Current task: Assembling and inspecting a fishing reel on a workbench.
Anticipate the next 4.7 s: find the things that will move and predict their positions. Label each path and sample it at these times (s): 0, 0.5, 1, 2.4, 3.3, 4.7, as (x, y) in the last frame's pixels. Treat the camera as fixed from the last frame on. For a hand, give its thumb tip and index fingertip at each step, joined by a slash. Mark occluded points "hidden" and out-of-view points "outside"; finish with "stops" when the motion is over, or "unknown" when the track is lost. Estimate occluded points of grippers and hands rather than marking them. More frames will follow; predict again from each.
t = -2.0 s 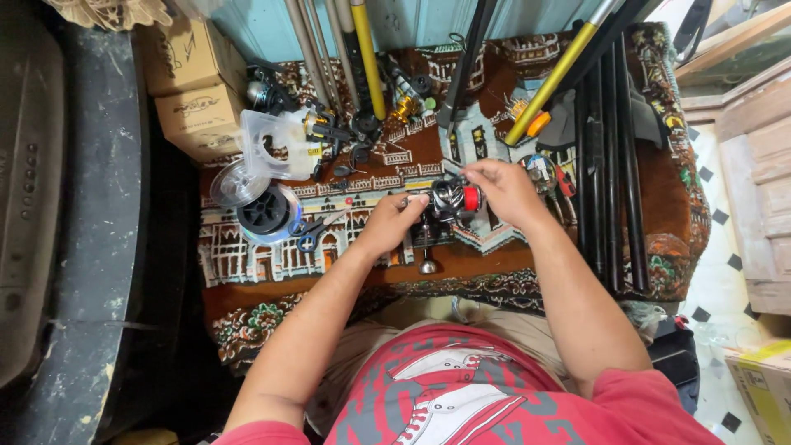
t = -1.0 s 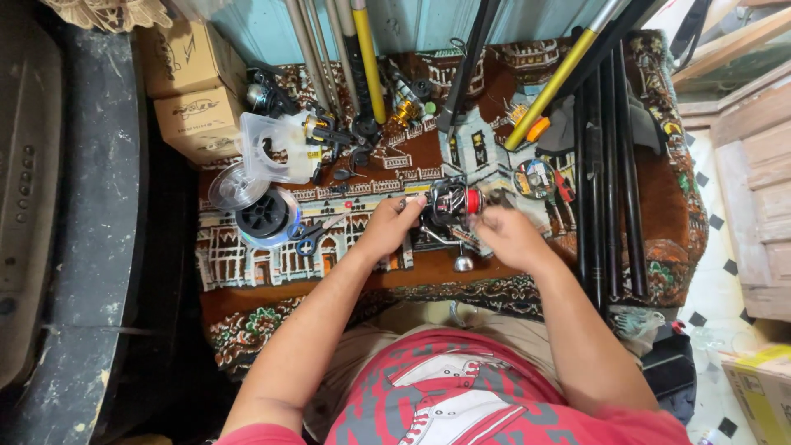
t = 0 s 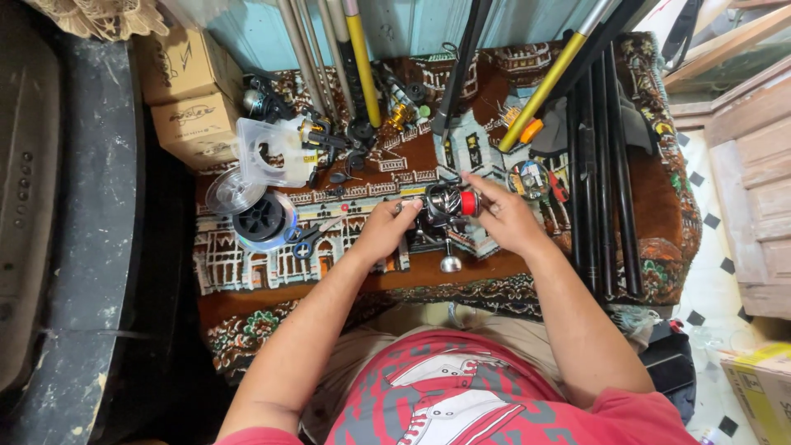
right hand: (473, 211)/(459, 175) (465, 230)/(467, 231) (474, 201)/(462, 193) (461, 180)/(456, 177) (469, 217)/(464, 216) (463, 184)/(455, 181)

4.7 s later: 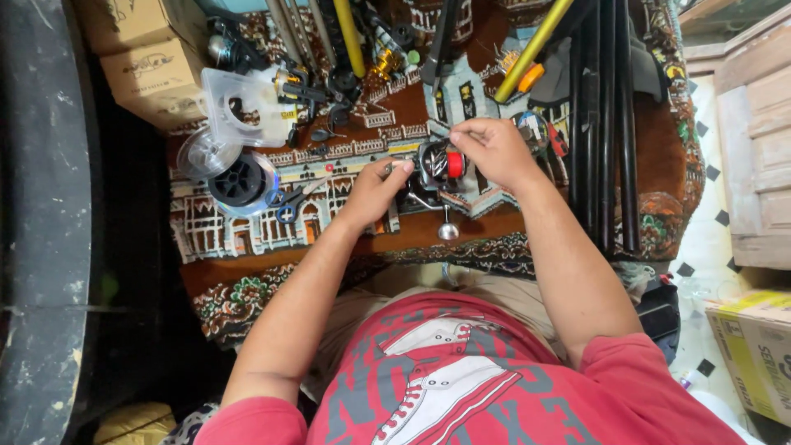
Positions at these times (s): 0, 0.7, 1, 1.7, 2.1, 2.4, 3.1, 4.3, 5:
right hand: (454, 138)/(446, 136) (449, 200)/(465, 208) (460, 180)/(464, 185) (457, 200)/(465, 203) (452, 135)/(446, 131) (459, 185)/(458, 192) (463, 181)/(459, 183) (449, 127)/(445, 126) (454, 128)/(450, 124)

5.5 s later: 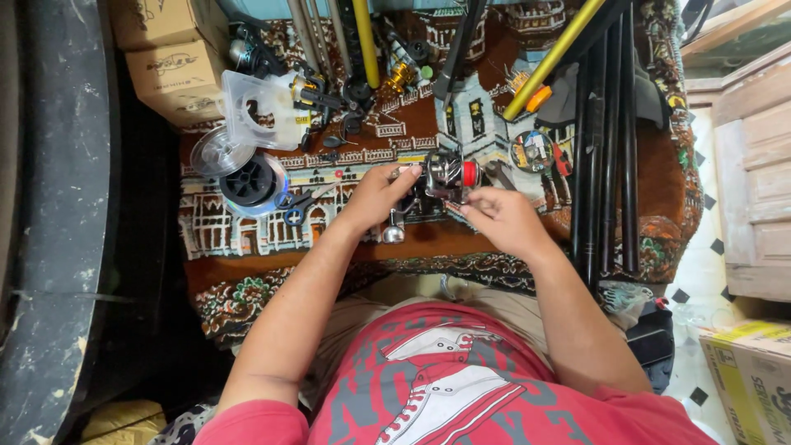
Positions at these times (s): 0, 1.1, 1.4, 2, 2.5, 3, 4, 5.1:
left hand: (417, 172)/(417, 185) (411, 165)/(410, 176) (416, 175)/(414, 186) (410, 177)/(408, 199) (409, 177)/(404, 195) (409, 176)/(403, 194) (409, 176)/(403, 197) (410, 176)/(410, 194)
right hand: (467, 214)/(468, 209) (464, 187)/(462, 184) (461, 184)/(471, 193) (458, 195)/(477, 206) (455, 195)/(475, 206) (455, 197)/(477, 209) (456, 195)/(477, 212) (458, 191)/(469, 201)

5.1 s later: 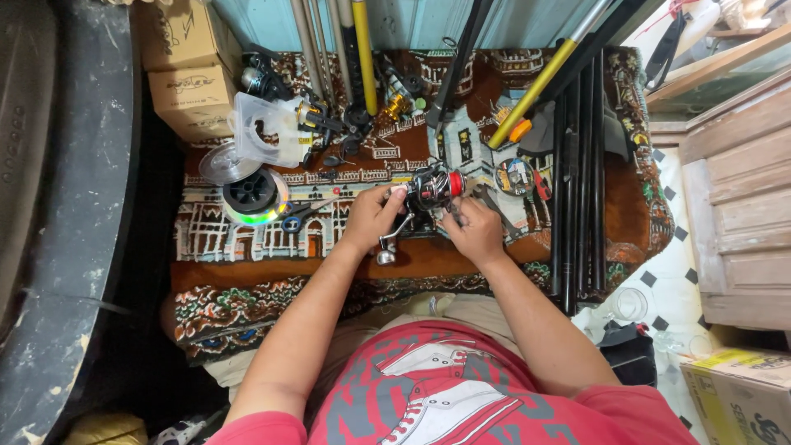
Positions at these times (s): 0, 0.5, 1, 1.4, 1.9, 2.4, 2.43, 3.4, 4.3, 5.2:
left hand: (402, 193)/(401, 211) (399, 192)/(402, 207) (413, 190)/(420, 202) (408, 196)/(407, 218) (411, 186)/(410, 216) (411, 194)/(409, 217) (411, 194)/(409, 217) (409, 193)/(410, 213) stops
right hand: (446, 209)/(456, 218) (446, 211)/(452, 213) (455, 212)/(462, 203) (457, 175)/(456, 168) (462, 218)/(452, 220) (458, 177)/(454, 169) (457, 176)/(452, 168) (453, 179)/(448, 173) (458, 217)/(455, 216) (463, 221)/(454, 221)

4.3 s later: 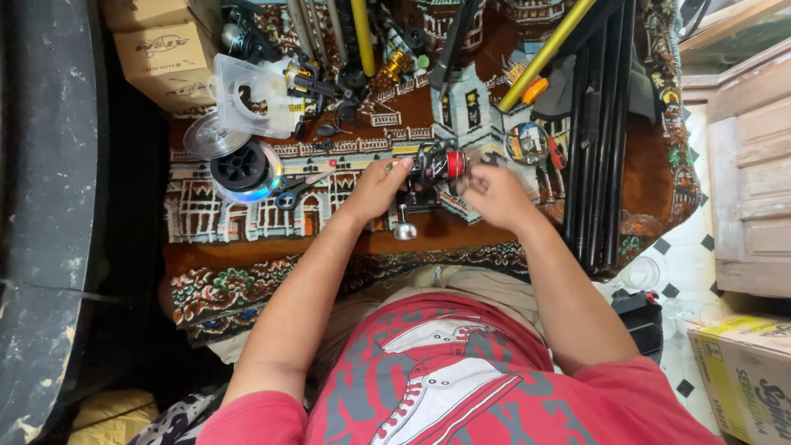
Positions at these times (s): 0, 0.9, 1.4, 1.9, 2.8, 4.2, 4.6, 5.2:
right hand: (465, 188)/(461, 187) (470, 194)/(460, 193) (451, 149)/(445, 146) (472, 156)/(473, 147) (462, 141)/(459, 133) (467, 184)/(469, 180) (462, 136)/(460, 134) (460, 196)/(474, 198)

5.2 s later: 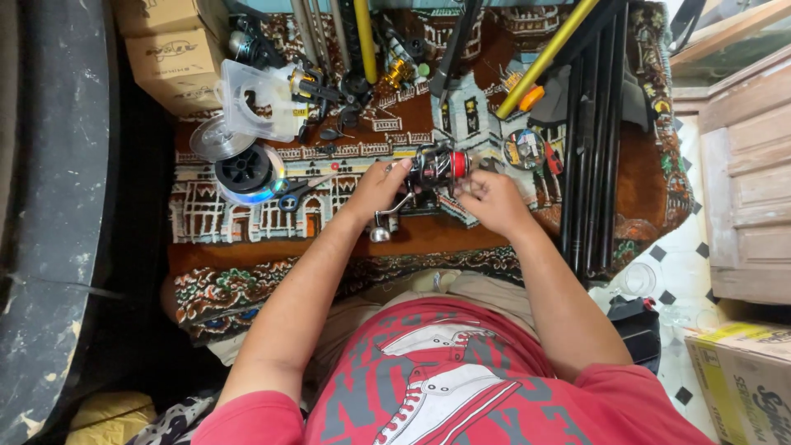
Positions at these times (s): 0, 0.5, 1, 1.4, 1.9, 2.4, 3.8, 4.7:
right hand: (460, 199)/(473, 200) (463, 145)/(462, 142) (462, 199)/(470, 201) (464, 145)/(460, 136) (463, 204)/(464, 200) (457, 160)/(453, 152) (462, 187)/(454, 149) (463, 190)/(462, 188)

